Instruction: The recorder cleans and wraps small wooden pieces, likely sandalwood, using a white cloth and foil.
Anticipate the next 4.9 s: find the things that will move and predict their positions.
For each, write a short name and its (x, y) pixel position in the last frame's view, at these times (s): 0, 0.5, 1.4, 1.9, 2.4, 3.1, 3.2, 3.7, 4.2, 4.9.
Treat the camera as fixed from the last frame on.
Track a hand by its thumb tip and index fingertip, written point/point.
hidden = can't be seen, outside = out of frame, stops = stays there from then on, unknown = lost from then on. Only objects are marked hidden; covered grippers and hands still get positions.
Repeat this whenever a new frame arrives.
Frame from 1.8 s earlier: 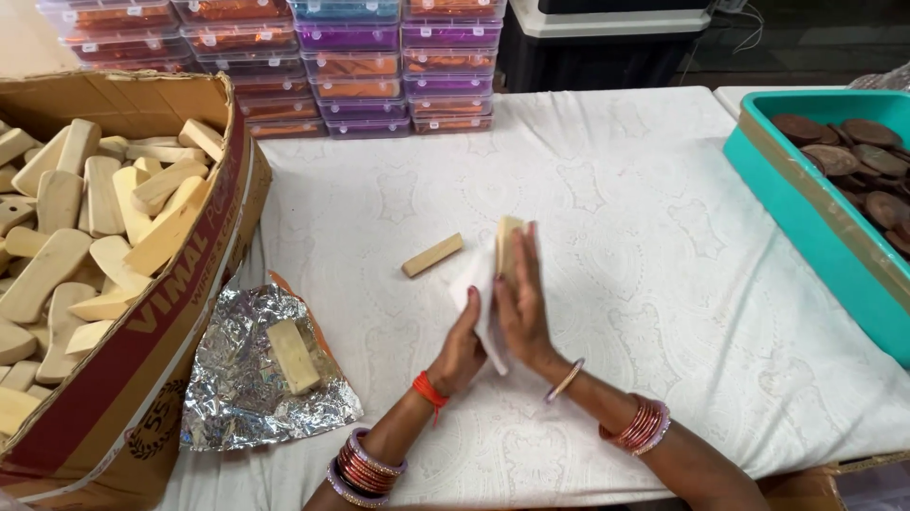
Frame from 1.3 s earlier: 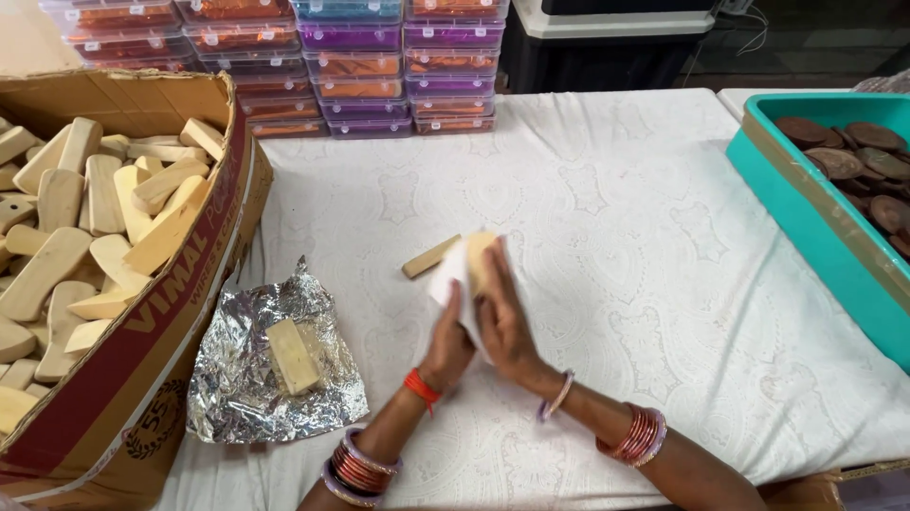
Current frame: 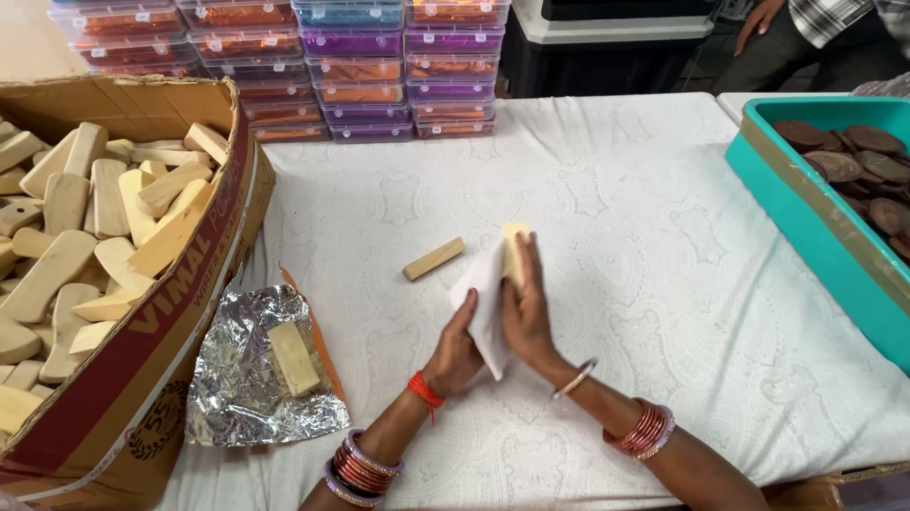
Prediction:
white cloth: (485, 298) (494, 302) (447, 268) (442, 255) (451, 261) (458, 289) (441, 267) (457, 273) (465, 297) (438, 259)
small slotted wooden block: (513, 253) (521, 247) (469, 279) (453, 302) (467, 299) (473, 280) (454, 290) (481, 282) (489, 276) (457, 289)
left hand: (477, 296)/(502, 284) (484, 300)/(512, 292) (427, 271)/(461, 262) (424, 268)/(444, 251) (441, 273)/(465, 260) (443, 282)/(478, 274) (425, 277)/(464, 267) (456, 281)/(483, 279) (460, 284)/(499, 283) (420, 270)/(449, 259)
right hand: (507, 282)/(524, 235) (514, 275)/(528, 230) (464, 313)/(469, 265) (461, 324)/(468, 273) (465, 327)/(480, 275) (467, 309)/(475, 257) (466, 323)/(458, 279) (479, 318)/(495, 263) (484, 302)/(504, 253) (466, 323)/(464, 278)

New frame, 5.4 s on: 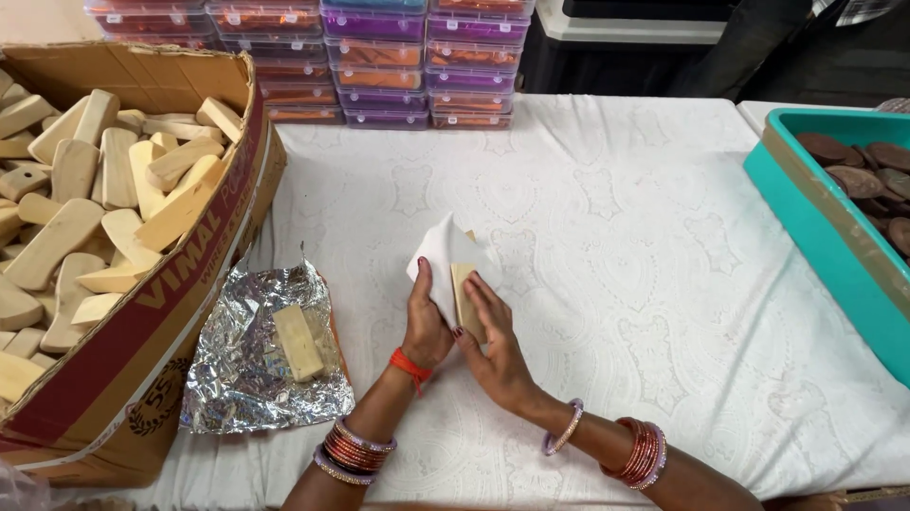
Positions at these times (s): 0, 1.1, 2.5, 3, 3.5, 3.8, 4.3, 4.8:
white cloth: (442, 257) (447, 263) (500, 306) (484, 298) (443, 267) (511, 318) (508, 318) (481, 300)
small slotted wooden block: (465, 295) (469, 295) (529, 262) (496, 284) (457, 309) (541, 261) (536, 255) (505, 261)
left hand: (425, 263)/(456, 255) (432, 269)/(465, 263) (485, 293)/(514, 293) (466, 286)/(494, 279) (419, 268)/(451, 254) (495, 303)/(525, 308) (490, 301)/(519, 306) (454, 280)/(484, 269)
right hand: (455, 334)/(467, 282) (465, 340)/(460, 288) (524, 279)/(547, 233) (488, 296)/(508, 250) (461, 337)/(459, 287) (536, 273)/(551, 236) (532, 271)/(548, 227) (491, 287)/(504, 243)

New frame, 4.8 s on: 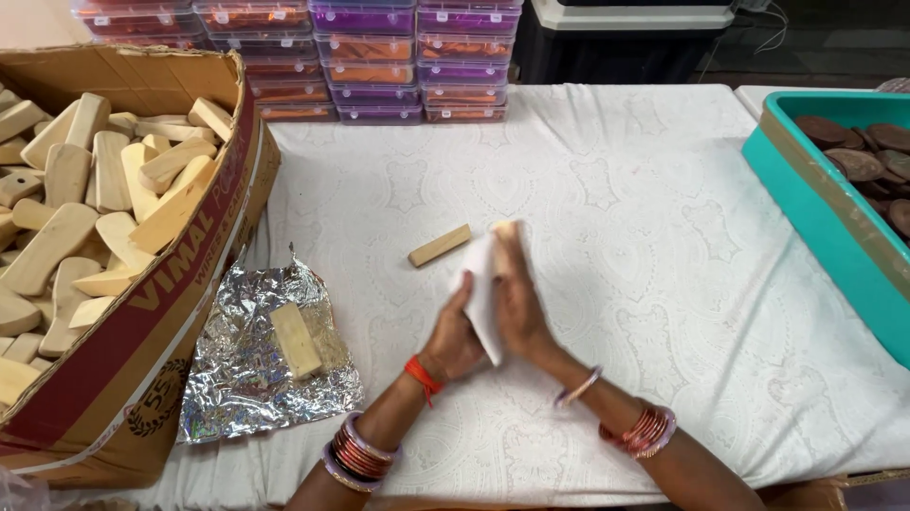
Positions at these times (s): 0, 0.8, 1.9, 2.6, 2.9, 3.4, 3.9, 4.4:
white cloth: (481, 288) (390, 250) (501, 306) (485, 293) (467, 266) (454, 249) (445, 240) (449, 251)
small slotted wooden block: (502, 247) (599, 253) stops
small pale wooden block: (439, 244) (439, 244) (526, 236) (509, 255) (485, 258) (470, 268) (461, 286) (474, 274)
left hand: (453, 268)/(483, 257) (356, 258)/(373, 235) (486, 291)/(508, 285) (480, 279)/(513, 278) (449, 267)/(482, 257) (437, 261)/(477, 254) (424, 254)/(456, 246) (440, 259)/(480, 256)
right hand: (490, 274)/(503, 230) (464, 262)/(444, 219) (518, 256)/(537, 214) (514, 280)/(533, 238) (479, 284)/(485, 237) (466, 305)/(472, 255) (462, 319)/(463, 272) (478, 303)/(489, 254)

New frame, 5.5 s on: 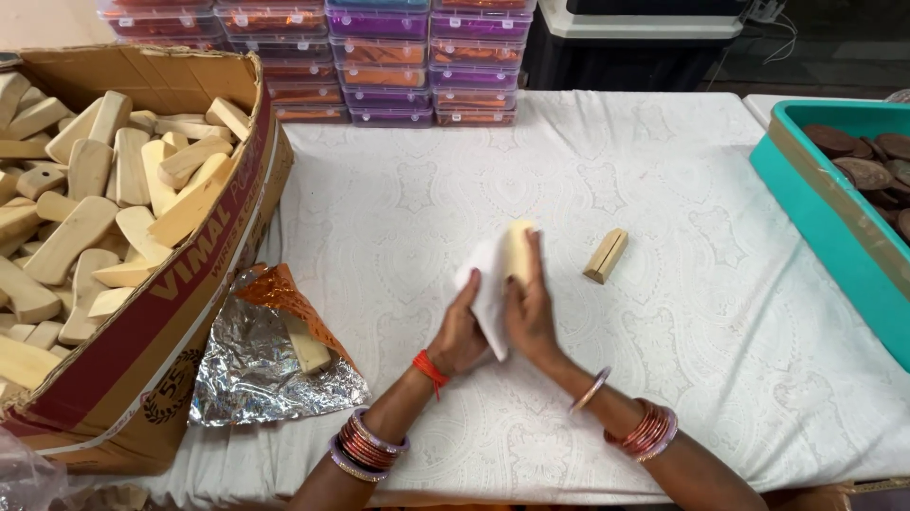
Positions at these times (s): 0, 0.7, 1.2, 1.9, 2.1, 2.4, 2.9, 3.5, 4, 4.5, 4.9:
white cloth: (489, 290) (452, 260) (485, 286) (455, 248) (456, 248) (499, 296) (508, 305) (445, 249) (450, 246) (463, 257) (505, 305)
small pale wooden block: (519, 251) (476, 267) (509, 255) (472, 279) (468, 275) (527, 246) (538, 234) (463, 271) (467, 286) (489, 273) (531, 240)
left hand: (481, 274)/(516, 274) (442, 259)/(474, 251) (479, 270)/(514, 271) (444, 258)/(479, 248) (427, 252)/(463, 240) (480, 275)/(521, 279) (479, 276)/(521, 281) (424, 259)/(462, 248) (429, 252)/(456, 242) (454, 263)/(486, 261) (493, 293)/(520, 289)
right hand: (516, 279)/(545, 231) (476, 301)/(497, 251) (511, 274)/(534, 231) (479, 309)/(498, 257) (472, 306)/(470, 254) (528, 269)/(550, 228) (534, 254)/(551, 204) (472, 302)/(471, 258) (473, 317)/(477, 266) (489, 303)/(506, 253) (529, 270)/(544, 224)

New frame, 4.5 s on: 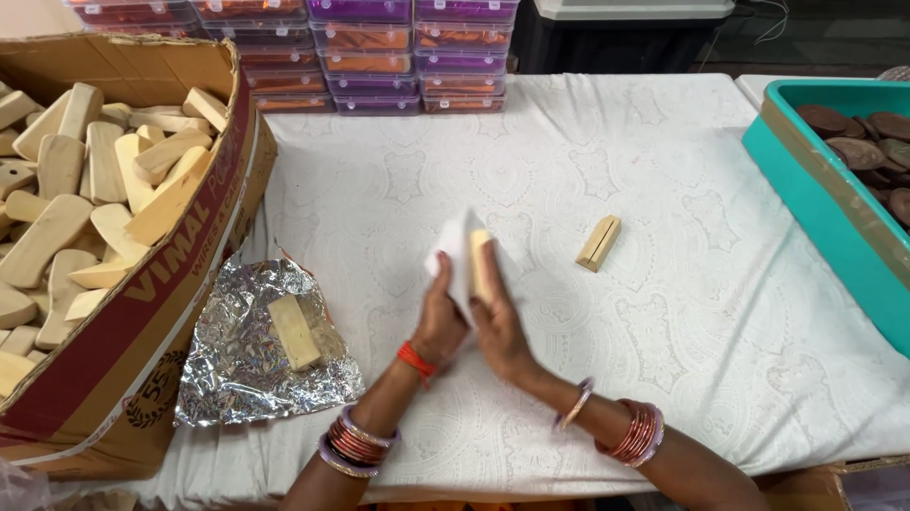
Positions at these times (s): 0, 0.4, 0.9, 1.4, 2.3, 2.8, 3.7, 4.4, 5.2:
white cloth: (455, 248) (497, 295) (484, 276) (443, 236) (494, 289) (487, 280) (475, 281) (437, 240) (488, 289)
small pale wooden block: (481, 264) (522, 229) (515, 236) (461, 262) (526, 232) (521, 223) (503, 237) (451, 284) (513, 236)
left hand: (445, 254)/(478, 252) (485, 284)/(513, 279) (469, 269)/(497, 274) (420, 250)/(456, 241) (485, 281)/(513, 272) (467, 271)/(501, 270) (449, 261)/(492, 267) (408, 247)/(450, 241) (461, 266)/(498, 260)
right hand: (481, 294)/(497, 244) (521, 260)/(536, 213) (502, 256)/(516, 211) (465, 296)/(468, 247) (515, 260)/(531, 210) (505, 257)/(523, 205) (505, 259)/(528, 213) (455, 320)/(458, 269) (509, 259)/(529, 213)

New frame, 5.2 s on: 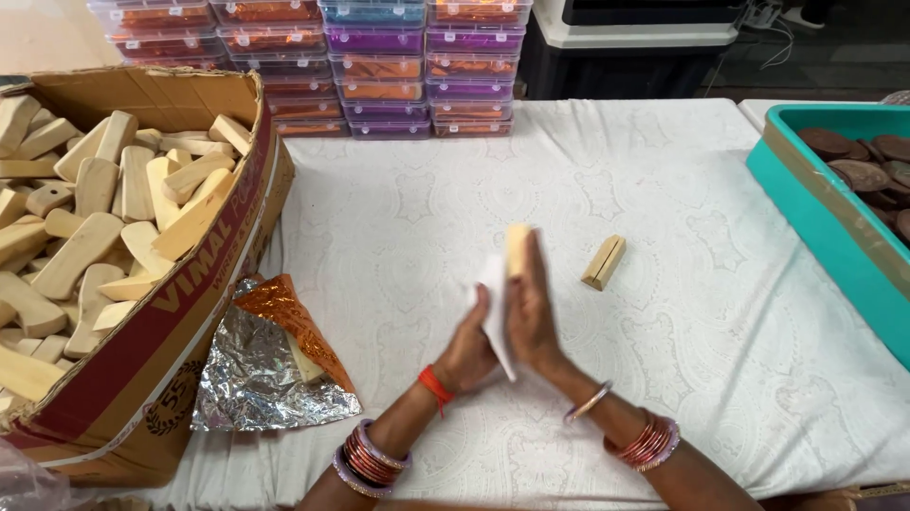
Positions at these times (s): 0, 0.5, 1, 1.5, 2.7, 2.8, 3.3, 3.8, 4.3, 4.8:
white cloth: (495, 305) (457, 258) (457, 259) (460, 267) (511, 319) (510, 320) (512, 321) (489, 305) (459, 258) (462, 254)
small pale wooden block: (518, 254) (473, 287) (455, 305) (482, 286) (540, 242) (538, 247) (541, 248) (508, 262) (470, 295) (473, 294)
left hand: (468, 283)/(505, 277) (426, 265)/(459, 253) (418, 266)/(454, 253) (444, 270)/(480, 258) (496, 301)/(525, 297) (495, 299)/(527, 301) (490, 289)/(528, 290) (459, 275)/(501, 276) (434, 265)/(463, 254) (444, 266)/(474, 269)
right hand: (514, 275)/(533, 231) (477, 311)/(485, 265) (463, 340)/(466, 284) (487, 314)/(507, 266) (531, 268)/(551, 226) (530, 274)/(550, 231) (530, 274)/(556, 226) (503, 284)/(521, 235) (475, 321)/(483, 270) (478, 320)/(492, 270)

